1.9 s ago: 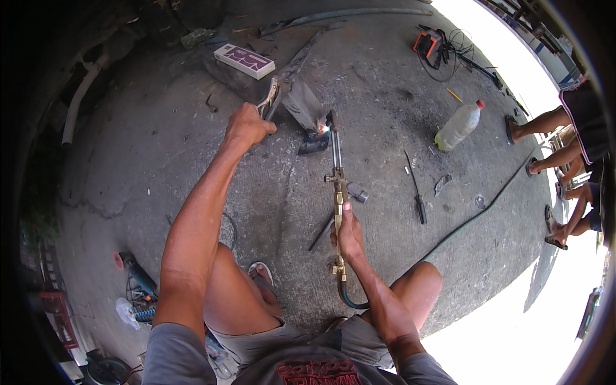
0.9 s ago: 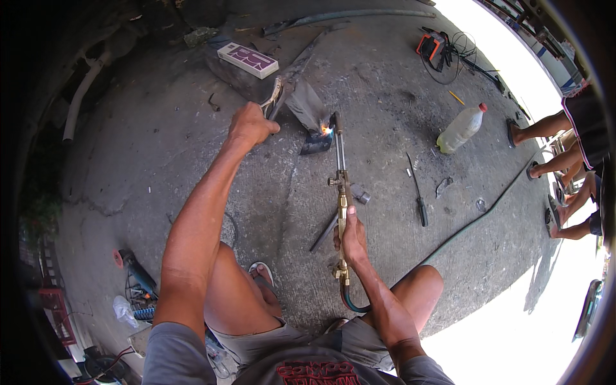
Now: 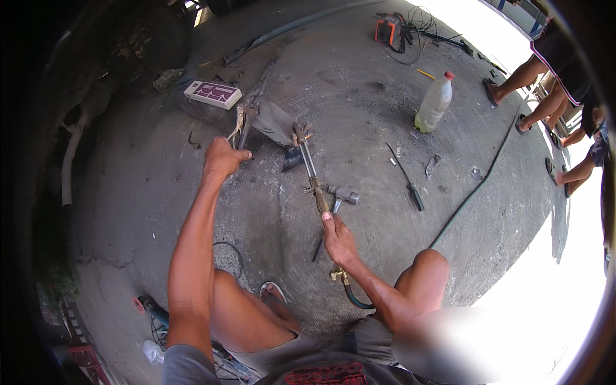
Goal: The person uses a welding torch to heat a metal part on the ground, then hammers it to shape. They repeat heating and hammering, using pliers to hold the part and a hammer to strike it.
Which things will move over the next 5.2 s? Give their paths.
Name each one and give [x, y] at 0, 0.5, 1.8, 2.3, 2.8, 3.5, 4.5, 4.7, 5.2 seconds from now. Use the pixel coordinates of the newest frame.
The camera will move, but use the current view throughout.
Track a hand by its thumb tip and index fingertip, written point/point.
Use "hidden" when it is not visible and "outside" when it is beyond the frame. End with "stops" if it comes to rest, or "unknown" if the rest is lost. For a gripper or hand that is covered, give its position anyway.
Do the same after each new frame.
brass welding torch: [321, 199] [316, 199] [319, 192] [321, 193] [315, 188] [311, 189] [315, 190] stops
right hand: [326, 213]/[330, 219] [318, 217]/[325, 219] [321, 206]/[326, 211] [322, 209]/[329, 213] [317, 206]/[325, 213] [311, 205]/[321, 208] [316, 204]/[322, 210] [318, 203]/[326, 211] [318, 203]/[328, 207]

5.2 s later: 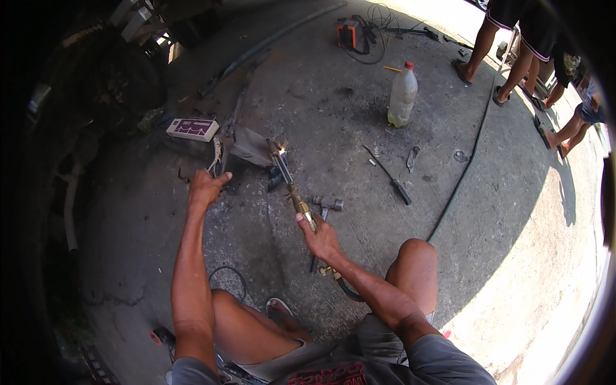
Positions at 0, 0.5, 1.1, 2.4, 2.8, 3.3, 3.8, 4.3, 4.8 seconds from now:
brass welding torch: [298, 202] [290, 206] [298, 202] [306, 197] [310, 202] [311, 200] [313, 204] [313, 205] [310, 196]
left hand: [230, 175]/[217, 185] [224, 178]/[213, 194] [230, 175]/[217, 185] [232, 169]/[217, 181] [223, 162]/[217, 186] [224, 159]/[220, 186] [225, 158]/[222, 186] [226, 156]/[223, 184] [231, 157]/[225, 183]
right hand: [299, 215]/[313, 217] [292, 220]/[303, 227] [298, 214]/[308, 221] [312, 211]/[318, 217] [319, 210]/[317, 227] [320, 206]/[319, 228] [325, 211]/[323, 232] [325, 213]/[322, 233] [319, 202]/[319, 225]

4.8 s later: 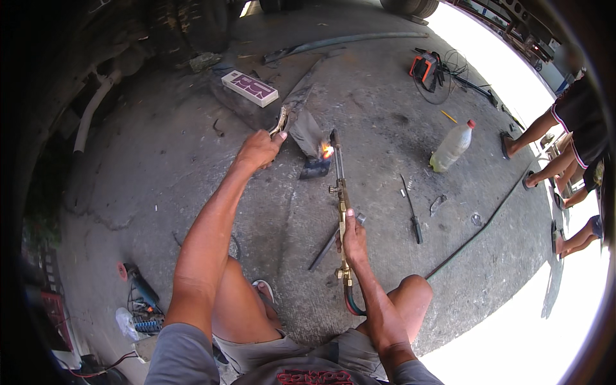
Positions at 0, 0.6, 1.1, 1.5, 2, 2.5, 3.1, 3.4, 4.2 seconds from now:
right hand: [351, 210]/[339, 230] [349, 209]/[336, 231] [348, 213]/[335, 233] [347, 211]/[336, 231] [349, 207]/[337, 228] [353, 207]/[340, 228] [346, 222]/[335, 237] stops

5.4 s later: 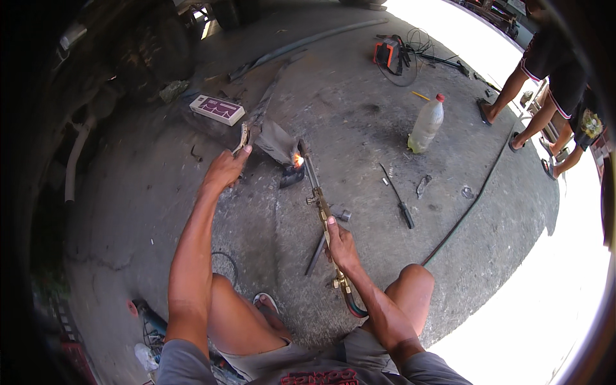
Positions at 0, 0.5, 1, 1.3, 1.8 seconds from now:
locking pliers: [244, 139] [247, 137] [248, 137] [251, 139] [275, 143]
gray sheet metal part: [276, 141] [274, 141] [274, 140] [275, 141] [292, 146]
left hand: [251, 145]/[235, 169] [254, 144]/[239, 171] [257, 146]/[240, 175] [260, 160]/[243, 163] [266, 164]/[254, 153]
right hand: [332, 218]/[325, 231] [331, 205]/[325, 227] [327, 210]/[322, 233] [331, 213]/[322, 233] [339, 208]/[325, 229]

